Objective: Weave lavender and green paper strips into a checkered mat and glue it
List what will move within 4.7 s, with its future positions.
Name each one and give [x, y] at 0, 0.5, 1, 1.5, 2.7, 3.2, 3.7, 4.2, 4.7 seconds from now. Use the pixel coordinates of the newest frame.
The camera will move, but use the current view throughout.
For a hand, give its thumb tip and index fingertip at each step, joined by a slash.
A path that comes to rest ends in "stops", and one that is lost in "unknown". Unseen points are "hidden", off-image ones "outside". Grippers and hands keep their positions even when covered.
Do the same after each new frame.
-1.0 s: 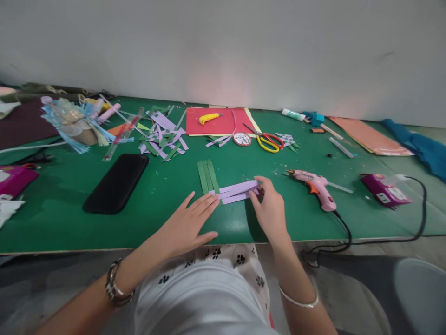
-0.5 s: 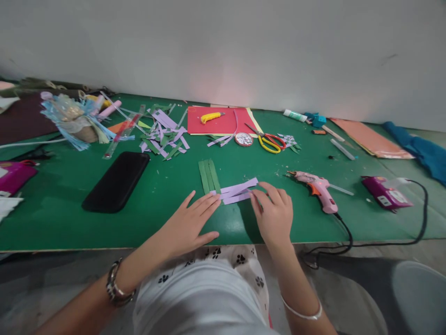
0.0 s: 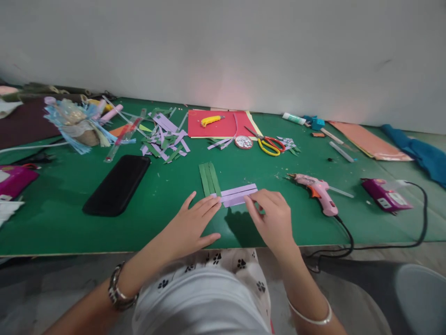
pink hot glue gun: [317, 188] [317, 188] [317, 188] [318, 187] [265, 199] [260, 196] [262, 196] [276, 195] [291, 195]
left hand: [220, 232]/[222, 206] [223, 207]/[219, 205] [213, 196]/[213, 206] [214, 199]/[210, 208] [209, 190]/[211, 203] stops
right hand: [246, 196]/[246, 206] [219, 191]/[217, 203] [249, 192]/[242, 198] [308, 192]/[326, 187] [257, 214]/[269, 199] [255, 212]/[264, 199] [262, 211]/[267, 198] [276, 209]/[282, 197] [289, 209]/[297, 197]

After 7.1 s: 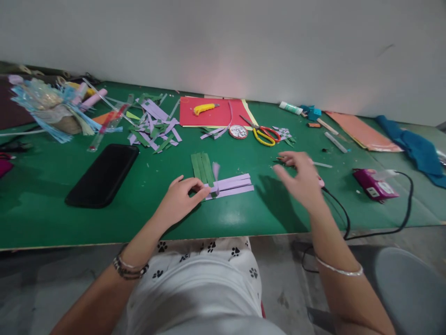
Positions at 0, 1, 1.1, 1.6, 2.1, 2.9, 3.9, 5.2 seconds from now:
left hand: [210, 188]/[204, 198] [202, 201]/[211, 200] stops
right hand: [274, 169]/[276, 159] [243, 182]/[240, 180] [244, 182]/[241, 181] [249, 184]/[247, 184] [256, 181]/[251, 180] [248, 184]/[249, 185] [235, 198]/[231, 191] [252, 200]/[249, 187]

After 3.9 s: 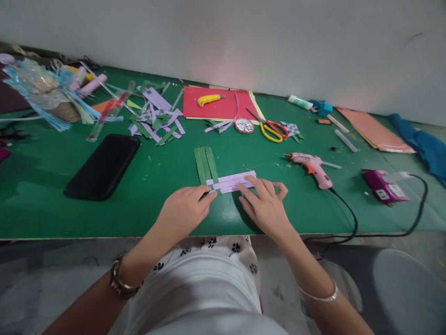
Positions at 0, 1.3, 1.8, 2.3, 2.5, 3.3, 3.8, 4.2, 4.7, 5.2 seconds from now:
left hand: [207, 201]/[215, 196] [205, 199]/[214, 196] [207, 201]/[215, 195] [212, 206]/[219, 195] [215, 214]/[222, 195] [203, 195]/[200, 166] [214, 202]/[208, 174] [214, 192]/[218, 175] [217, 197]/[219, 176] [214, 204]/[216, 189]
right hand: [240, 195]/[236, 187] [257, 198]/[254, 184] [241, 206]/[236, 192] [227, 211]/[226, 191] [226, 212]/[225, 192] [228, 211]/[226, 192] [228, 211]/[225, 193] [226, 210]/[225, 191] [237, 191]/[235, 179] [245, 179]/[240, 174]

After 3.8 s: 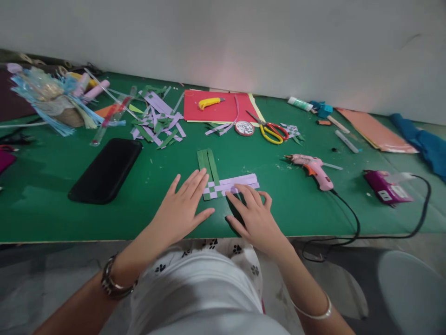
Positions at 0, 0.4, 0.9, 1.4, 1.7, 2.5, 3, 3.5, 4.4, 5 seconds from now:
pink hot glue gun: [314, 167] [314, 167] [314, 167] [314, 167] [314, 167] [313, 166] [309, 160] [258, 175] [253, 173] [263, 173]
left hand: [215, 205]/[209, 177] [215, 194]/[218, 177] [218, 199]/[220, 178] [215, 207]/[217, 192] [217, 199]/[217, 185] [202, 177]/[209, 188] [198, 175]/[208, 186] stops
right hand: [229, 213]/[226, 195] [227, 212]/[226, 193] [238, 193]/[236, 181] [246, 181]/[241, 177] [252, 172]/[244, 179] [312, 180]/[323, 178] [314, 180]/[312, 172] [260, 193]/[270, 183] [257, 191]/[267, 180] [269, 190]/[277, 181]

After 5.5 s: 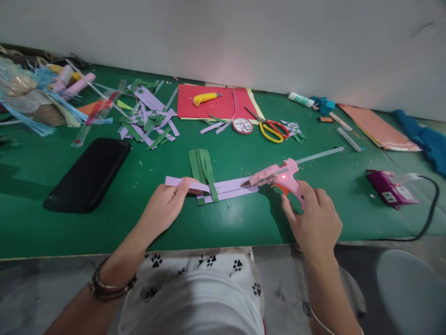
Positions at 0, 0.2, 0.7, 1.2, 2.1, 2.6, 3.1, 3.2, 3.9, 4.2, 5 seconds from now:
pink hot glue gun: [282, 176] [288, 175] [319, 174] [290, 167] [310, 174] stops
right hand: [284, 195]/[294, 184] [290, 194]/[300, 185] [312, 193]/[329, 184] [285, 187]/[298, 180] [236, 165]/[213, 172] [216, 177]/[209, 181] [213, 177]/[216, 175] [212, 176]/[214, 176] [210, 178]/[210, 177] [208, 171]/[204, 163] [215, 176]/[203, 168]

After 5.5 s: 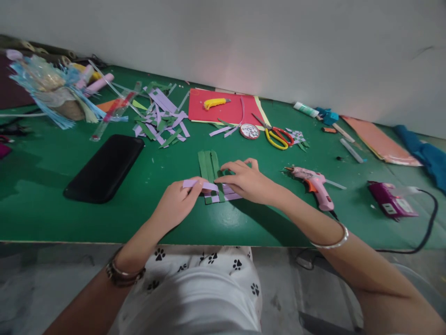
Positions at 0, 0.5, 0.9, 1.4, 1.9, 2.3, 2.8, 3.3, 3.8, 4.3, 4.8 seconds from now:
pink hot glue gun: [314, 181] [314, 181] [314, 181] [314, 181] [314, 181] [314, 181] [313, 179] [299, 177] [260, 182] [258, 182] [267, 181]
left hand: [204, 181]/[211, 189] [203, 181]/[211, 190] [204, 181]/[210, 190] [205, 182]/[209, 187] [205, 184]/[209, 187] [202, 183]/[204, 192] [201, 183]/[200, 197] [197, 183]/[196, 200] [194, 182]/[192, 199] stops
right hand: [228, 181]/[215, 184] [232, 181]/[218, 183] [230, 180]/[217, 183] [235, 178]/[218, 180] [236, 178]/[218, 180] [244, 174]/[229, 177] [312, 192]/[315, 190] [288, 199]/[300, 186] [260, 201]/[269, 187] [262, 198]/[267, 187] [271, 198]/[275, 187]

